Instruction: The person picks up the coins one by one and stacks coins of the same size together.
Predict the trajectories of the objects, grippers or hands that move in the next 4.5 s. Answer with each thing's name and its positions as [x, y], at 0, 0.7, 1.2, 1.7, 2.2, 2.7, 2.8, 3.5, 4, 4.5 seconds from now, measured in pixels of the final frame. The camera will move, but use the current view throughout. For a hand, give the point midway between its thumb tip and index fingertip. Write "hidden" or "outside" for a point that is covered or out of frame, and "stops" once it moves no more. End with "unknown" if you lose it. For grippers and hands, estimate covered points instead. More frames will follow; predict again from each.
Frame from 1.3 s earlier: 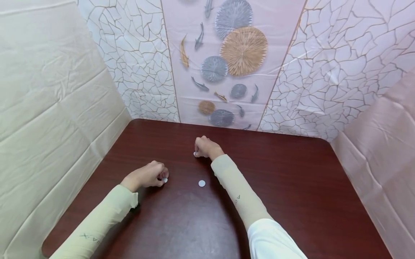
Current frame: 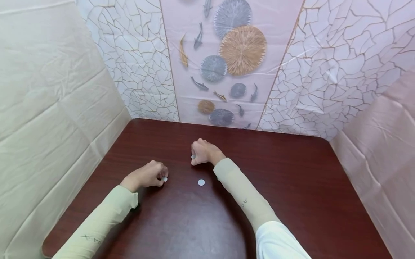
small silver coin: [193, 157] [181, 166] [172, 175] [167, 178] [166, 178] stops
right hand: [199, 159] [186, 168] [178, 177] [175, 180] stops

